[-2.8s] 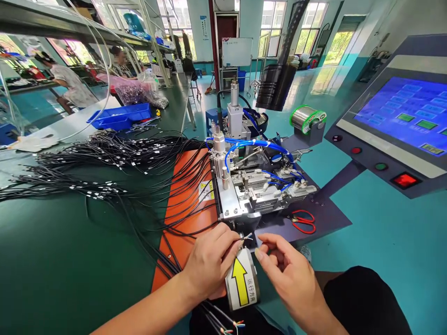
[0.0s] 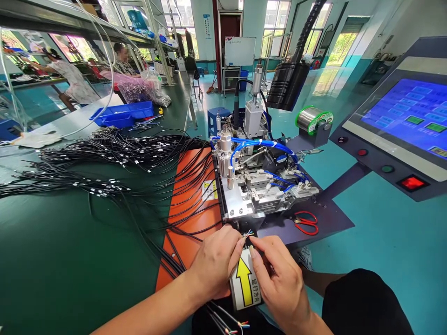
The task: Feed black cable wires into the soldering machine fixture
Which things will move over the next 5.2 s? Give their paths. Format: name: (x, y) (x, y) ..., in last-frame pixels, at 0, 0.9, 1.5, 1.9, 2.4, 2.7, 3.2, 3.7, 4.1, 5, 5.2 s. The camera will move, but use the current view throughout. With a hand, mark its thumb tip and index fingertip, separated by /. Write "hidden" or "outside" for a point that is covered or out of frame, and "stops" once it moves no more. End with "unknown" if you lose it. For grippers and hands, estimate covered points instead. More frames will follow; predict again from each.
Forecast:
left hand: (242, 242)/(241, 250) (243, 248)/(242, 257) (245, 246)/(243, 255) (243, 246)/(244, 249) (223, 247)/(242, 242) (224, 246)/(241, 240) (224, 245)/(240, 240) stops
right hand: (259, 252)/(249, 241) (259, 224)/(260, 236) (257, 235)/(257, 248) (255, 233)/(258, 247) (251, 230)/(253, 243) stops

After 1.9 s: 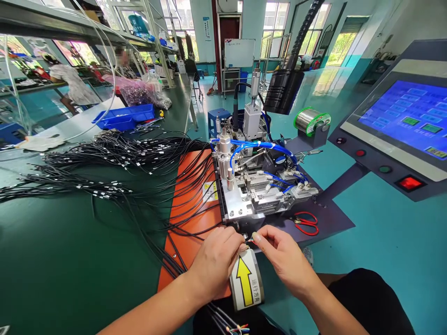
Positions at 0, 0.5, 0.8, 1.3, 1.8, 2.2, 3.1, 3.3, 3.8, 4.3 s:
left hand: (243, 246)/(244, 249) (223, 247)/(241, 241) (224, 246)/(241, 240) stops
right hand: (255, 233)/(257, 247) (250, 230)/(252, 243) (249, 229)/(251, 241) stops

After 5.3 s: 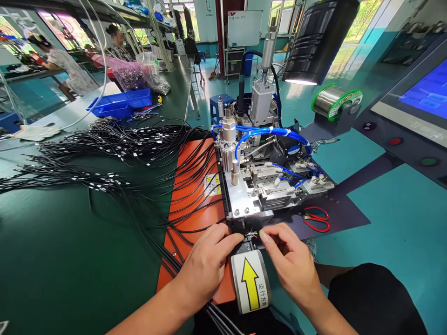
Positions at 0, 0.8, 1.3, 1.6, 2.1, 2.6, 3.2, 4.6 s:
right hand: (263, 233)/(259, 238) (260, 232)/(257, 240) (256, 231)/(254, 241) stops

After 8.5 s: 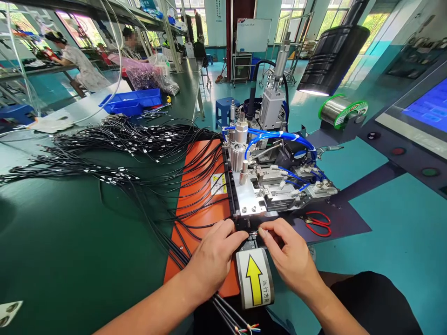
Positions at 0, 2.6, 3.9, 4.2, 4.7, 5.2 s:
bundle of black cables: (177, 257) (222, 318) (173, 275) stops
black cable with stripped wires: (243, 233) (215, 229) stops
black cable with stripped wires: hidden (222, 310) (226, 309) (231, 314) (233, 315) (236, 322)
left hand: (237, 242)/(249, 241) (207, 297)/(217, 306) (203, 296)/(217, 309) (203, 295)/(217, 307) (205, 295)/(221, 309) unknown
right hand: (263, 230)/(258, 234) outside/(235, 331) unknown

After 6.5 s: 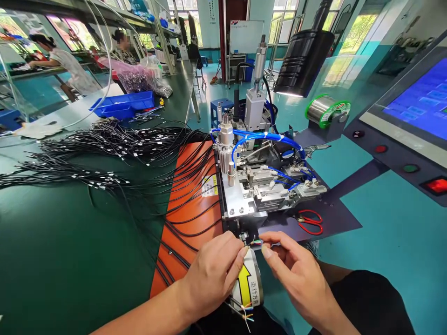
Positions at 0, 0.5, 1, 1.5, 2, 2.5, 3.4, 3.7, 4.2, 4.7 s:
black cable with stripped wires: (237, 246) (237, 245) (237, 246) (237, 247) (237, 251) (243, 258) (238, 250) (240, 254) stops
left hand: (244, 253)/(245, 262) (244, 251)/(244, 261) (244, 253)/(243, 263) (245, 253)/(243, 262) (244, 255)/(242, 265) (248, 266)/(253, 267) (242, 255)/(250, 264) (241, 260)/(253, 264) (247, 263)/(254, 262) (247, 262)/(252, 261)
right hand: (265, 248)/(260, 241) (258, 245)/(253, 247) (257, 247)/(254, 249) (256, 245)/(253, 247) (264, 238)/(258, 239) (261, 254)/(272, 269) (262, 258)/(253, 254) (256, 250)/(257, 263) (263, 256)/(258, 256) (256, 257)/(251, 257)

